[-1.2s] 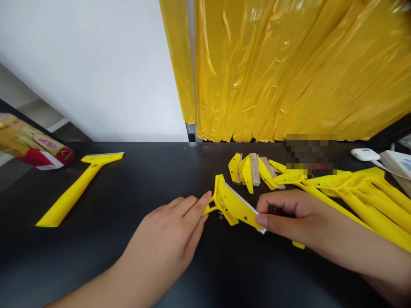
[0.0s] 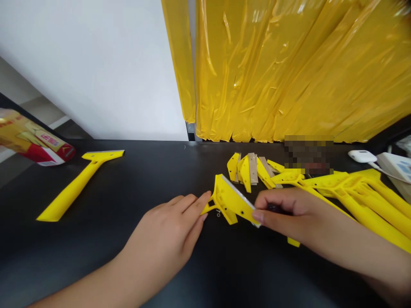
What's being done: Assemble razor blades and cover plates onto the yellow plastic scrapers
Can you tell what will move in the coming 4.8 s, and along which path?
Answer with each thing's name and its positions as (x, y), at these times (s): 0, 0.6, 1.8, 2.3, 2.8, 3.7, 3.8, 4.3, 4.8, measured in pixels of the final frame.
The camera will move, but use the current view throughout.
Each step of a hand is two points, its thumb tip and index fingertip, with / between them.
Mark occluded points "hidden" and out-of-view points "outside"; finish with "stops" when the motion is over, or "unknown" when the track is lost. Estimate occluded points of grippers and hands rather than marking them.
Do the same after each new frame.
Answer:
yellow plastic scraper: (207, 207) (205, 206) hidden (383, 219) hidden hidden hidden hidden hidden
yellow plastic scraper: (79, 183) (79, 183) hidden hidden (173, 224) (182, 238) stops
yellow cover plate with razor blade: (238, 200) (261, 166) (262, 172) stops
small dark-handled screwdriver: (272, 207) hidden hidden hidden (382, 223) (282, 210) (281, 210) (277, 218) (271, 206)
yellow cover plate: (104, 156) (104, 156) hidden hidden (207, 175) (219, 191) stops
right hand: (251, 214)/(264, 230) (269, 174)/(281, 188) unknown

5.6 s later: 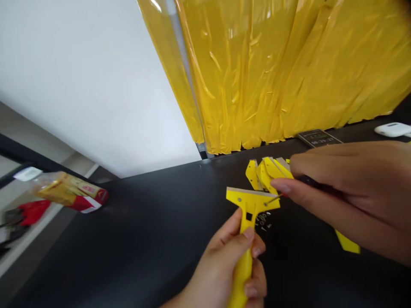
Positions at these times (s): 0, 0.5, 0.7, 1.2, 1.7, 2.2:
yellow plastic scraper: (244, 255) (243, 248) (245, 250) (245, 266) stops
small dark-handled screwdriver: (297, 183) (300, 193) (304, 198) (307, 200) (304, 202) (293, 197)
left hand: (253, 225)/(252, 233) (255, 226)/(257, 218) (259, 228)/(257, 228) (264, 230)/(260, 235) (262, 233)/(260, 232) (254, 232)/(255, 242)
right hand: (277, 188)/(330, 201) (273, 202)/(313, 210) (274, 208)/(307, 215) (280, 204)/(332, 225) (280, 208)/(321, 216) (272, 197)/(309, 209)

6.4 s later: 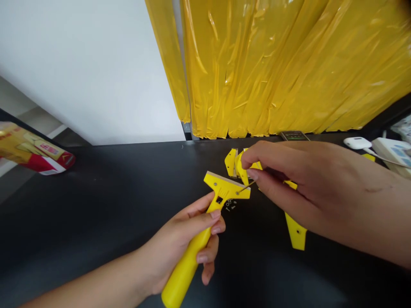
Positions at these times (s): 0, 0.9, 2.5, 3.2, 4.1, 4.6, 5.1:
yellow plastic scraper: (199, 241) (203, 244) (206, 248) (205, 245) (204, 245) (205, 245) (195, 226)
small dark-handled screwdriver: (260, 178) (249, 174) hidden (257, 180) (253, 179) (257, 179) (299, 168)
yellow cover plate: (227, 187) (233, 194) (238, 200) (235, 197) (235, 197) (235, 197) (223, 177)
left hand: (224, 211)/(225, 213) (229, 220)/(228, 221) (232, 226)/(231, 224) (231, 224)/(229, 222) (231, 225)/(229, 222) (230, 225)/(230, 219) (215, 204)/(223, 195)
right hand: (258, 178)/(245, 173) (253, 183)/(237, 178) unknown

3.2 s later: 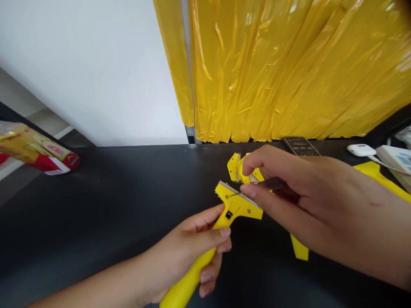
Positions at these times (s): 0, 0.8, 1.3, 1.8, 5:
yellow plastic scraper: (207, 252) (207, 251) (208, 251) (198, 231) hidden
small dark-handled screwdriver: (262, 187) (258, 185) (263, 185) (305, 176) hidden
yellow cover plate: (239, 203) (239, 202) (239, 203) (227, 181) (262, 164)
left hand: (234, 230)/(232, 229) (234, 231)/(232, 228) (234, 231)/(233, 225) (218, 209)/(226, 200) (258, 299)/(267, 249)
right hand: (255, 192)/(247, 183) (256, 189)/(242, 184) (255, 187)/(241, 178) (272, 159)/(267, 169) unknown

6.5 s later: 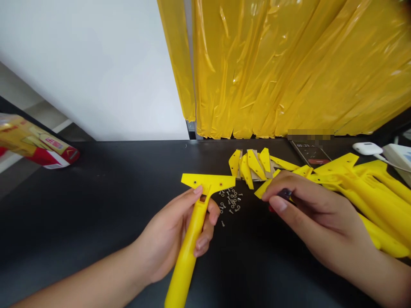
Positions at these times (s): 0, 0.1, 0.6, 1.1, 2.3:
small dark-handled screwdriver: (283, 195) (283, 194) (261, 195) (284, 162) (289, 219)
yellow cover plate: (265, 160) (265, 160) (265, 160) (265, 159) (266, 230)
left hand: (204, 188)/(215, 224) (203, 188)/(217, 226) (205, 191)/(220, 236) stops
right hand: (267, 198)/(264, 204) (269, 198)/(271, 209) (254, 200)/(247, 204) (276, 164)/(267, 159) (281, 226)/(296, 235)

